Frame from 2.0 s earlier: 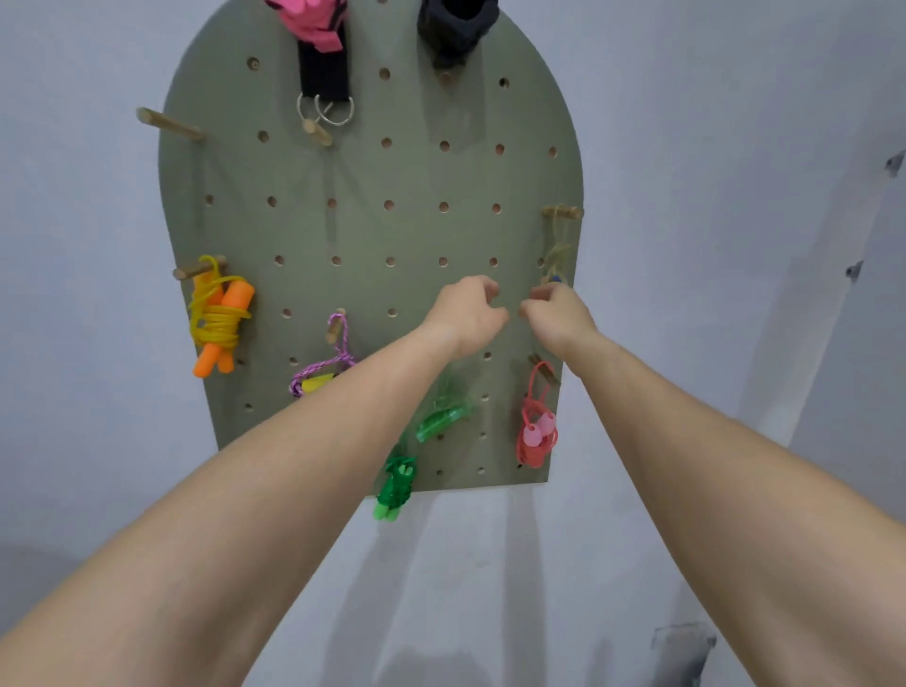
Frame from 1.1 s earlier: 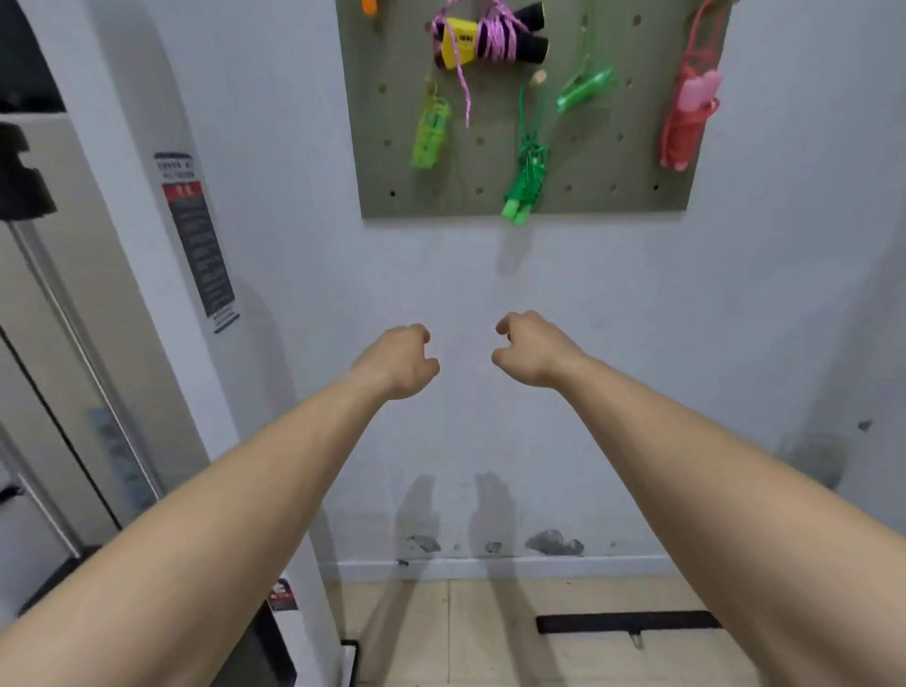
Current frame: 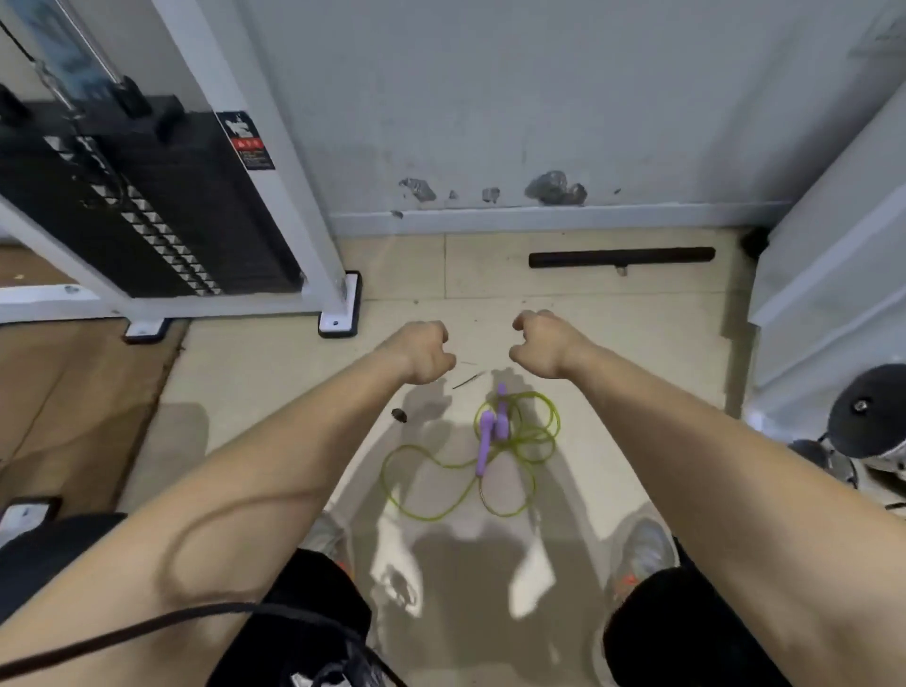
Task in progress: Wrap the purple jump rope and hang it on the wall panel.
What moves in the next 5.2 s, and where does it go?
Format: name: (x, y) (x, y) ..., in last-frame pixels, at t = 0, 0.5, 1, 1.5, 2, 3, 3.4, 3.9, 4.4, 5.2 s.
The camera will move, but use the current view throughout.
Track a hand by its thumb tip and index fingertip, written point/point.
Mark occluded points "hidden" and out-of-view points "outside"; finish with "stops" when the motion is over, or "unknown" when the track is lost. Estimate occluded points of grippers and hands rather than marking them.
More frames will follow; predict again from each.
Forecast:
purple-handled jump rope with green cord: (490, 446) (490, 446) (498, 431) (514, 384) (511, 370) (477, 363) (461, 405) (450, 421) (452, 357) (419, 218)
left hand: (448, 354)/(440, 334) (482, 438)/(475, 437) (480, 424)/(475, 430) (424, 351)/(388, 365) (414, 317)/(379, 308) (444, 288)/(455, 286) (403, 448)/(409, 446) (390, 445)/(394, 448) (455, 334)/(461, 332) (335, 101)/(367, 121)
right hand: (516, 350)/(521, 327) (524, 432)/(514, 432) (497, 425)/(508, 429) (555, 347)/(551, 341) (567, 306)/(576, 310) (476, 297)/(474, 297) (474, 388)/(479, 380) (462, 419)/(464, 415) (460, 313)/(458, 320) (492, 333)/(512, 352)

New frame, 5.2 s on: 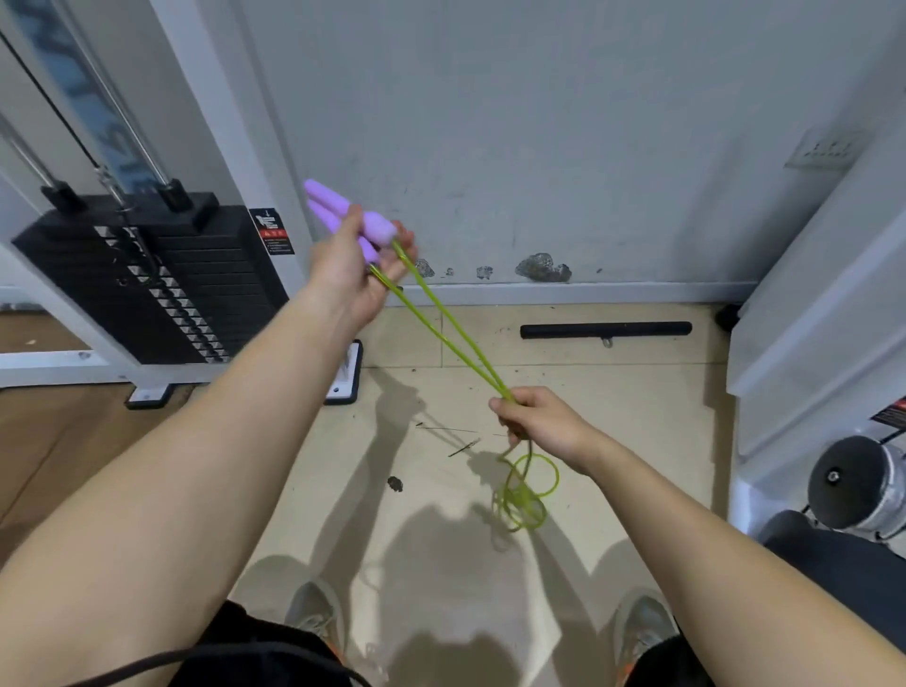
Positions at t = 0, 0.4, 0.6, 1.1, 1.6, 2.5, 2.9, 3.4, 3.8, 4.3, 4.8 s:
purple-handled jump rope with green cord: (425, 305) (476, 347) (491, 337) (427, 338) (463, 347) (460, 412) (450, 401) (467, 410) (461, 433) (447, 435) (470, 426)
left hand: (357, 210)/(384, 226) (470, 314)/(454, 309) (482, 290)/(481, 289) (441, 258)/(444, 263) (465, 284)/(490, 301) (490, 398)/(481, 376) (476, 371)/(468, 366) (452, 360)/(483, 351) (468, 377)/(475, 393) (475, 367)/(491, 394) (474, 367)/(485, 376)
right hand: (488, 404)/(506, 422) (507, 330)/(525, 338) (497, 266)/(498, 269) (528, 370)/(513, 337) (480, 299)/(454, 314) (467, 361)/(475, 377) (474, 341)/(483, 362) (476, 345)/(485, 342) (474, 385)/(478, 376) (482, 365)/(517, 374) (492, 356)/(504, 355)

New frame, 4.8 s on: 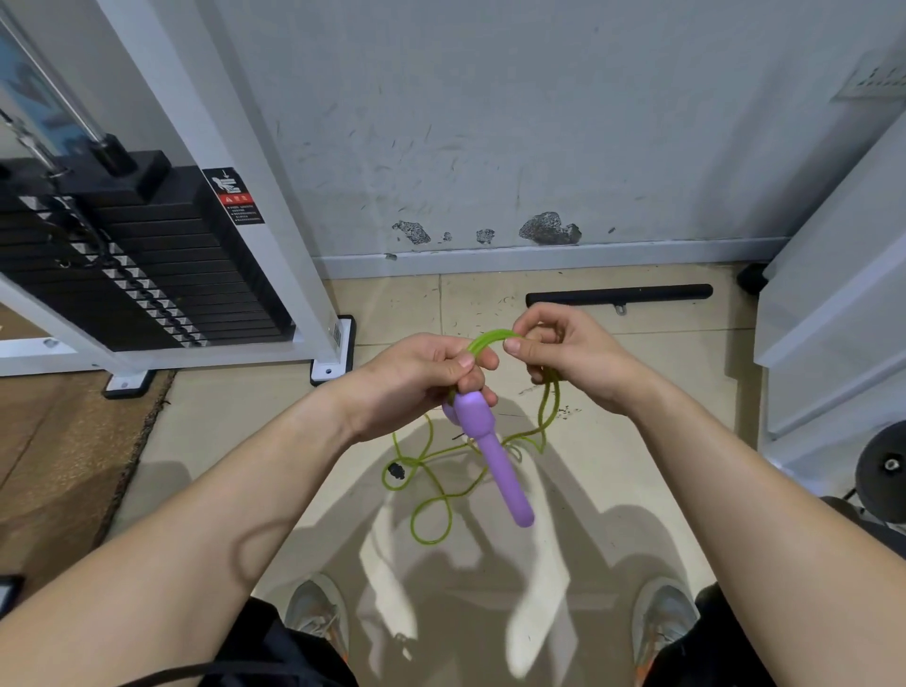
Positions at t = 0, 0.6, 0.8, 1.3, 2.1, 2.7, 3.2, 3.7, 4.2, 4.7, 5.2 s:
purple-handled jump rope with green cord: (477, 432) (465, 438) (470, 420) (466, 406) (447, 384) (457, 369) (459, 421) (463, 440) (450, 398) (448, 378) (442, 391)
left hand: (481, 362)/(495, 372) (460, 338)/(472, 367) (452, 332)/(470, 358) (445, 323)/(468, 324) (444, 318)/(438, 307) (418, 311)/(429, 305) (442, 330)/(458, 349) (467, 361)/(470, 363) (405, 290)/(423, 299) (380, 322)/(401, 316) (390, 308)/(416, 316)
right hand: (502, 345)/(516, 343) (481, 360)/(480, 366) (479, 369)/(464, 381) (485, 363)/(483, 379) (451, 384)/(441, 387) (441, 393)/(448, 445) (502, 420)/(507, 436) (474, 410)/(498, 420) (451, 412)/(430, 376) (443, 417)/(460, 340) (447, 415)/(453, 360)

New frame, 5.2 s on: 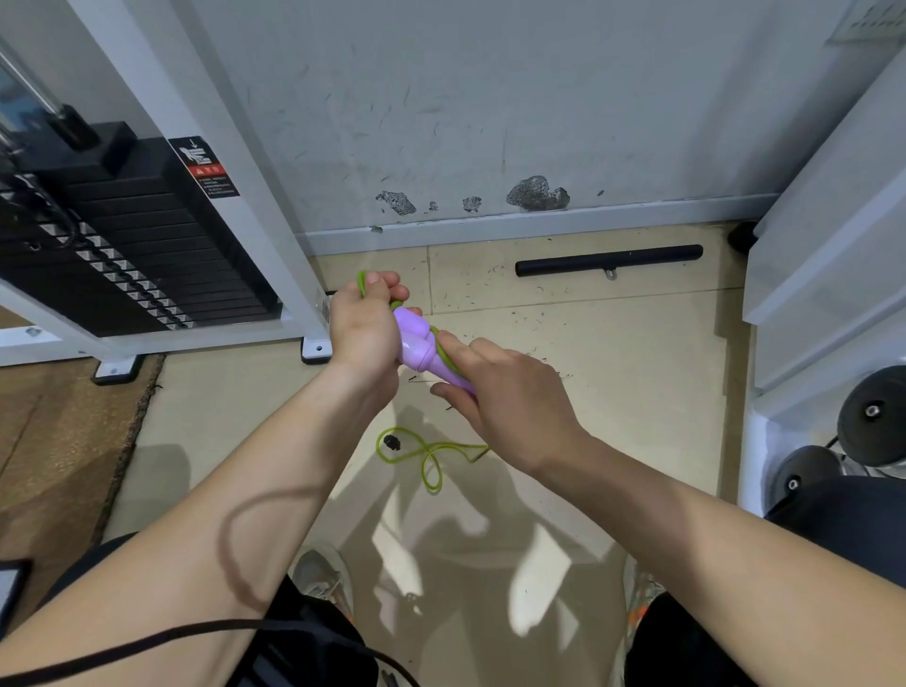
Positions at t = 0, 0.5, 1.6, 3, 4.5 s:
purple-handled jump rope with green cord: (428, 357) (441, 348) (454, 365) (457, 364) (450, 355)
left hand: (370, 275)/(397, 282) (450, 308)/(408, 269) (467, 310)/(443, 274) (450, 303)/(431, 276) (445, 292)/(431, 265)
right hand: (433, 379)/(437, 325) (441, 383)/(455, 324) (491, 375)/(511, 388) (495, 376)/(475, 376) (483, 381)/(503, 383)

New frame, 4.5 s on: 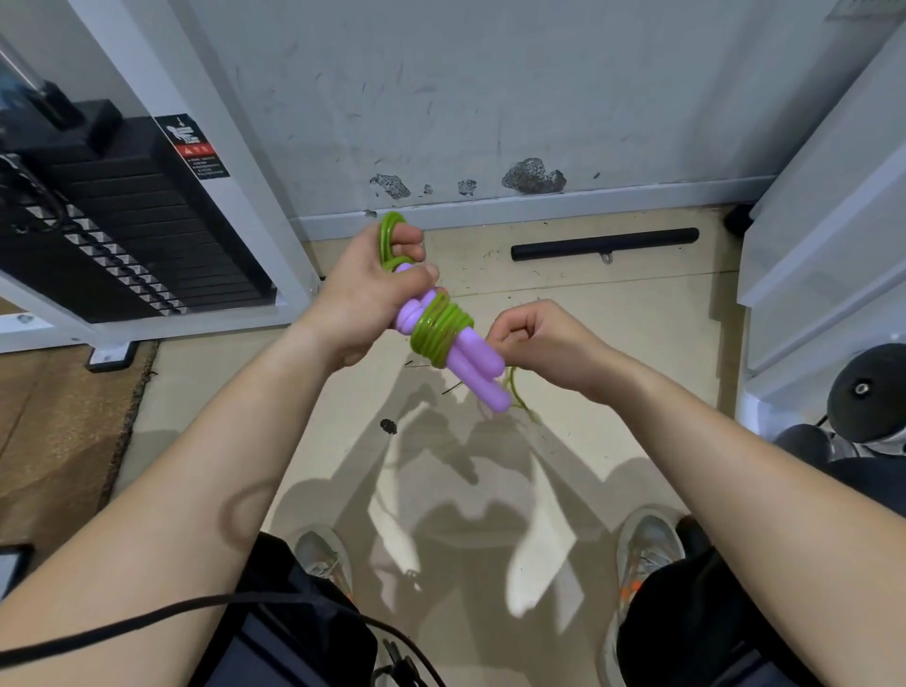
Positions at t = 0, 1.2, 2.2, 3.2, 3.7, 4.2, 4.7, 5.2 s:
purple-handled jump rope with green cord: (443, 333) (439, 296) (419, 291) (435, 283) (453, 283) (487, 271) (475, 277) (479, 281)
left hand: (438, 269)/(424, 242) (401, 260)/(375, 245) (368, 228)/(342, 195) (412, 286)/(427, 276) (426, 261)/(436, 268) (469, 274)/(423, 254) (460, 274)/(411, 245) (444, 283)/(420, 249)
right hand: (476, 359)/(496, 360) (446, 331)/(470, 377) (466, 329)/(444, 316) (480, 285)/(490, 336) (496, 286)/(472, 319) (539, 264)/(519, 287) (536, 248)/(492, 295) (510, 260)/(495, 305)

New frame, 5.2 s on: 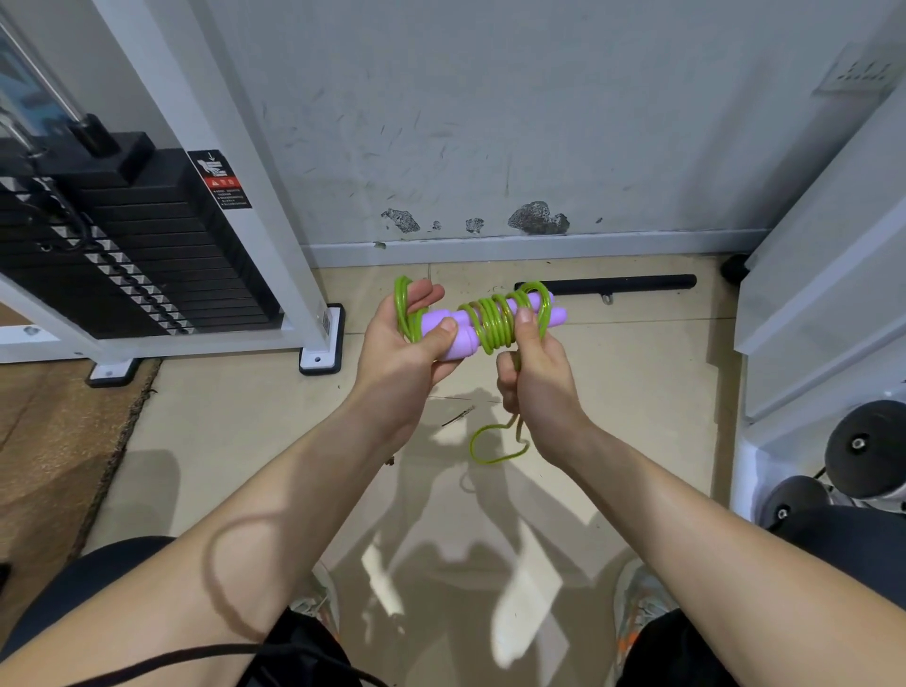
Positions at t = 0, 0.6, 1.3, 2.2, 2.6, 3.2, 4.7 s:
purple-handled jump rope with green cord: (490, 323) (528, 319) (524, 325) (499, 351) (484, 364) (466, 368) (476, 410)
left hand: (457, 324)/(434, 289) (459, 315)/(477, 306) (412, 306)/(422, 302) (497, 315)/(485, 361) (476, 302)/(507, 337) (486, 307)/(479, 352) (538, 402)/(461, 427)
right hand: (521, 305)/(504, 347) (557, 286)/(527, 331) (549, 291)/(529, 329) (513, 310)/(496, 341) (491, 335)/(487, 349) (492, 350)/(484, 361) (525, 387)/(524, 385)

